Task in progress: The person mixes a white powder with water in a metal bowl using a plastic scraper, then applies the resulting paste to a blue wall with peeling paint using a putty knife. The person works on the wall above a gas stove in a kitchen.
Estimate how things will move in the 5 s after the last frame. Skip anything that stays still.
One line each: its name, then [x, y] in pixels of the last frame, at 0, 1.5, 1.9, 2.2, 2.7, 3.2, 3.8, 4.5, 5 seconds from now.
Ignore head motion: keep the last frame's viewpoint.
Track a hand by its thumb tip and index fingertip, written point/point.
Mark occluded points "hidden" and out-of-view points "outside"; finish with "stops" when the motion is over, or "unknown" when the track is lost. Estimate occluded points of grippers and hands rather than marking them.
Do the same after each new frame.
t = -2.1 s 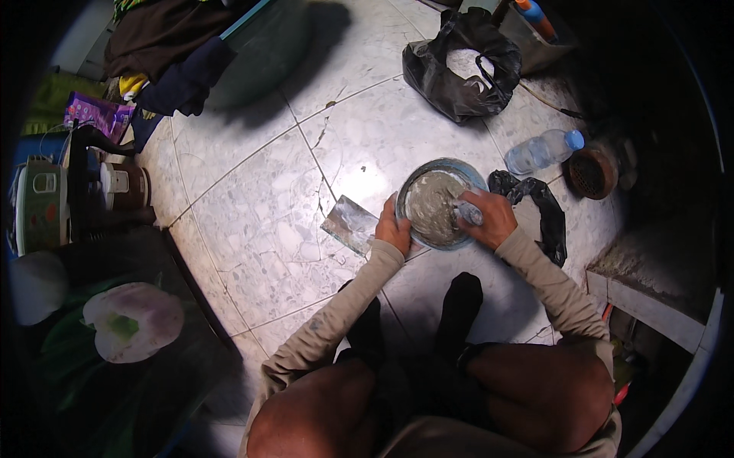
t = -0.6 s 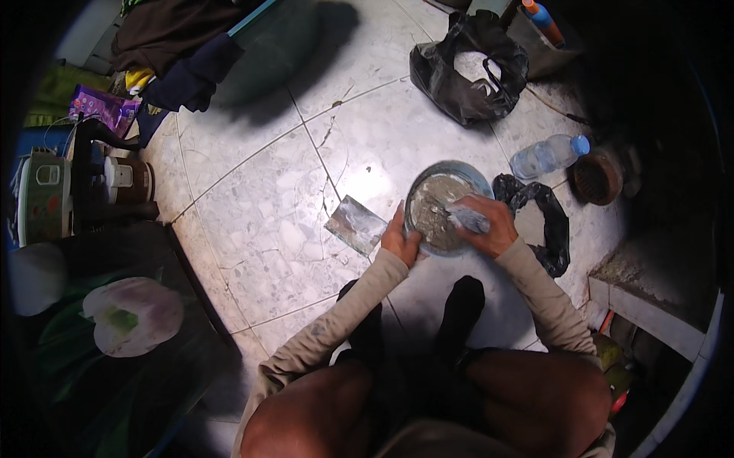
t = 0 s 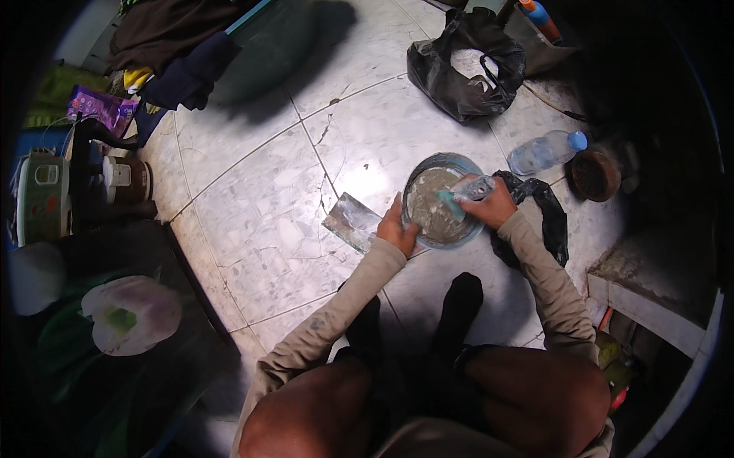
round blue bowl of grey paste: [445, 202] [448, 206] [449, 206] [449, 204] [451, 202] [450, 203] [450, 203] [451, 214] [450, 223]
teal putty knife: [462, 197] [464, 205] [460, 197] [454, 232] [452, 238] [456, 239] [439, 232] [470, 223] [467, 220]
left hand: [415, 226]/[400, 194] [414, 223]/[400, 190] [415, 222]/[401, 187] [414, 220]/[399, 188] [413, 222]/[399, 189] [412, 220]/[399, 188] [407, 218]/[406, 185] [411, 200]/[413, 178] [411, 206]/[417, 182]
right hand: [467, 201]/[466, 193] [469, 217]/[460, 199] [467, 208]/[458, 189] [465, 249]/[446, 237] [465, 256]/[445, 244] [467, 251]/[449, 238] [447, 249]/[435, 233] [478, 244]/[466, 227] [471, 236]/[463, 214]

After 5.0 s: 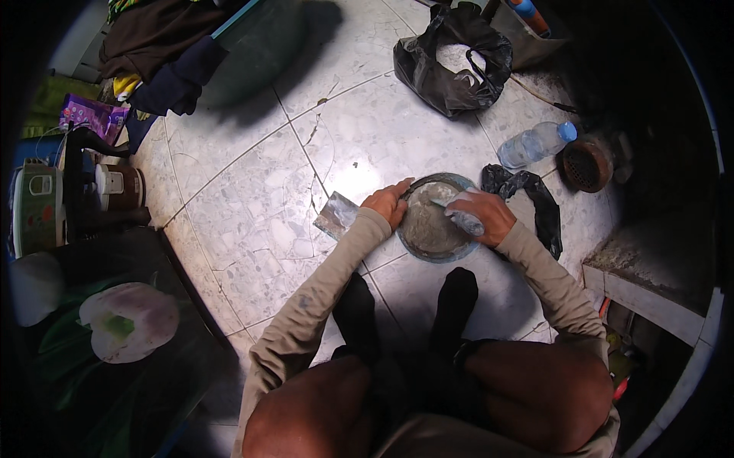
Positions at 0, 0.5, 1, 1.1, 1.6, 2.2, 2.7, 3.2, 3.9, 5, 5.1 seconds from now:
teal putty knife: [458, 214] [471, 230] [463, 238] [462, 233] [463, 212] [461, 222] [450, 216] [453, 213] [478, 216] [468, 234] [467, 234]
flat rectangular metal scraper: [338, 216] [338, 216] [338, 216] [338, 216] [338, 216] [338, 216] [338, 216] [343, 222] [357, 229] [406, 229] [407, 220]
left hand: [401, 203]/[407, 179] [401, 212]/[399, 193] [407, 252]/[395, 227] [417, 257]/[407, 232] [390, 207]/[382, 190] [430, 246]/[424, 232] [408, 230]/[401, 210] [390, 232]/[372, 215] [347, 233]/[321, 224] [374, 215]/[377, 204] [379, 218]/[376, 204]
right hand: [463, 230]/[454, 209] [463, 237]/[468, 222] [457, 237]/[462, 228] [456, 232]/[461, 222] [457, 216]/[462, 210] [454, 221]/[459, 218] [448, 226]/[450, 206] [457, 225]/[457, 204] [501, 238]/[499, 217] [476, 261]/[475, 235] [475, 262]/[476, 237]

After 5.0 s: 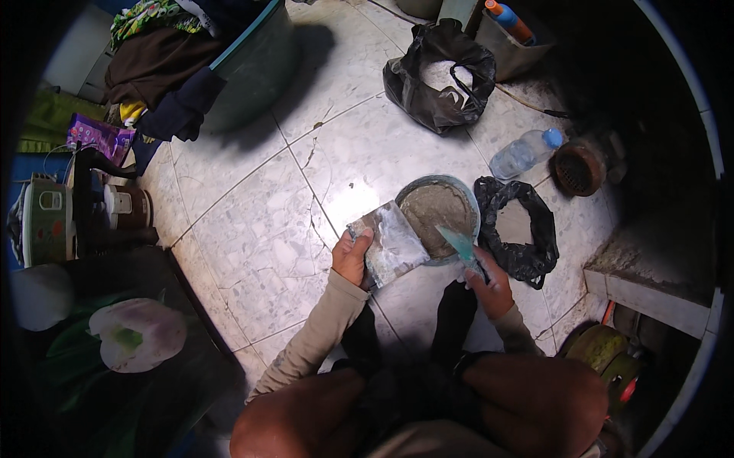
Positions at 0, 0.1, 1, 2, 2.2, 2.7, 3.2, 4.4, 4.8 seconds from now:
teal putty knife: [461, 246] [461, 247] [463, 247] [458, 246] [457, 247] [456, 251] [448, 240] [468, 243] [442, 247]
flat rectangular metal scraper: [389, 243] [389, 235] [347, 232] [357, 232] [362, 234] [396, 236] [400, 231] [401, 232] [391, 229]
left hand: [369, 232]/[372, 222] [374, 235]/[371, 222] [345, 244]/[348, 225] [353, 221]/[352, 213] [358, 219]/[354, 216] [379, 225]/[384, 219] [384, 223]/[384, 211] [382, 222]/[389, 210] [374, 217]/[378, 203]
right hand: [470, 272]/[469, 247] [470, 274]/[470, 249] [470, 273]/[470, 251] [464, 272]/[464, 250] [464, 271]/[463, 251] [457, 271]/[453, 248] [461, 266]/[458, 244] [470, 265]/[469, 238] [457, 273]/[455, 249]

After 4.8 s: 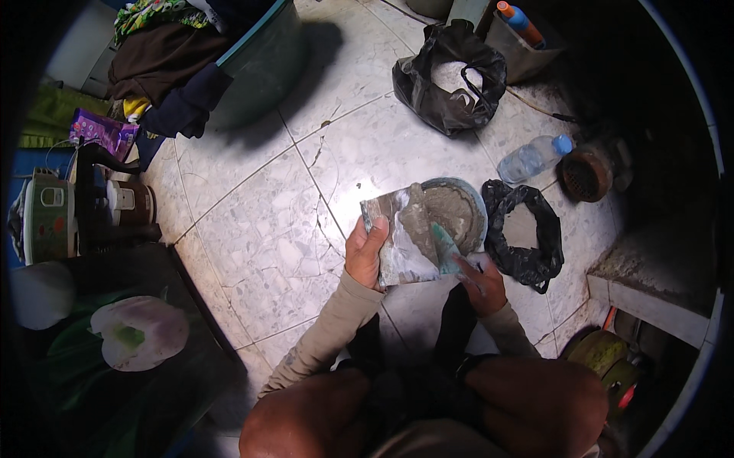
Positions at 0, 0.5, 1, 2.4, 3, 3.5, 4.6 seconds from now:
round blue bowl of grey paste: [448, 219] [448, 219] [444, 222] [512, 110] hidden hidden hidden
teal putty knife: [448, 251] [485, 234] [476, 228] [572, 217] hidden hidden hidden
flat rectangular metal scraper: [400, 235] [383, 231] [403, 235] [388, 185] hidden hidden hidden
left hand: [382, 220]/[386, 206] [366, 219]/[373, 209] [386, 222]/[390, 212] [373, 173]/[355, 141] unknown
right hand: [462, 278]/[461, 254] [478, 256]/[488, 253] [477, 255]/[488, 245] [542, 269]/[565, 231] unknown

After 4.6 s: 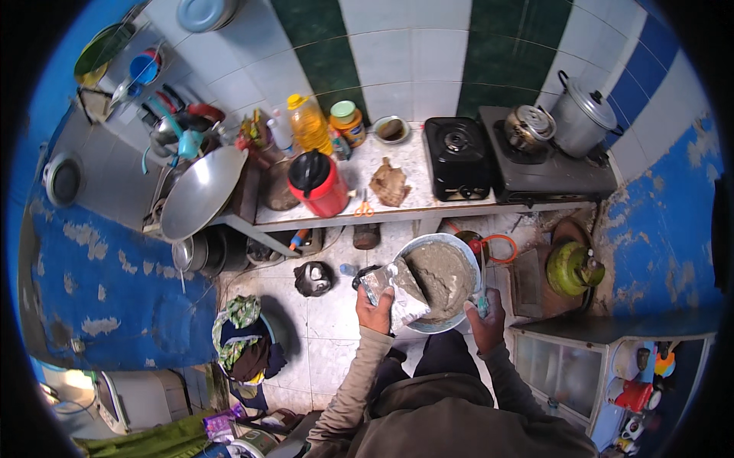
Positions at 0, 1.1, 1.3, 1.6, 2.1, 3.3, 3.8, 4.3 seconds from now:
round blue bowl of grey paste: [437, 282] [566, 269] [574, 268] [583, 276] [591, 278] [589, 275] [598, 268] [598, 268]
teal putty knife: [482, 290] [587, 302] [593, 304] [597, 310] [595, 309] [589, 304] [619, 279] [638, 259]
flat rectangular metal scraper: [396, 291] [544, 254] [553, 252] [567, 258] [582, 259] [582, 255] [609, 237] [627, 234]
left hand: [389, 290]/[381, 278] [542, 248]/[540, 234] [553, 246]/[553, 233] [568, 252]/[569, 240] [583, 256]/[582, 250] [583, 248]/[581, 246] [608, 233]/[607, 228] [627, 236]/[625, 230]
right hand: [470, 307]/[479, 292] [576, 303]/[579, 304] [584, 301]/[585, 305] [586, 306]/[589, 309] [590, 304]/[592, 306] [587, 300]/[587, 303] [613, 292]/[622, 293] [631, 275]/[639, 267]

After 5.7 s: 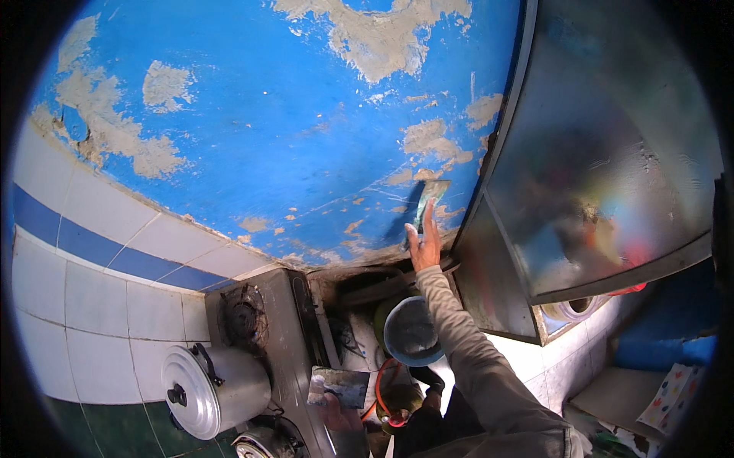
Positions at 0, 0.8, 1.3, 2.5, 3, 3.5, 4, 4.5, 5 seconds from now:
teal putty knife: [428, 203] [418, 211] [423, 197] [406, 204] [405, 197] [394, 248] [365, 313] [434, 241] [421, 202]
flat rectangular metal scraper: [339, 388] [332, 380] [336, 380] [336, 382] [332, 380] [335, 343] [333, 330] [316, 345] [318, 382]
left hand: [328, 397]/[321, 382] [323, 390]/[315, 373] [328, 389]/[317, 374] [330, 393]/[322, 379] [332, 389]/[315, 377] [326, 357]/[321, 345] [329, 338]/[319, 329] [309, 357]/[298, 343] [311, 388]/[298, 378]
right hand: [410, 225]/[432, 199] [402, 235]/[420, 209] [400, 222]/[426, 196] [380, 223]/[405, 201] [401, 202]/[415, 192] [409, 287]/[402, 258] [416, 341]/[382, 318] [440, 269]/[436, 244] [404, 216]/[422, 198]

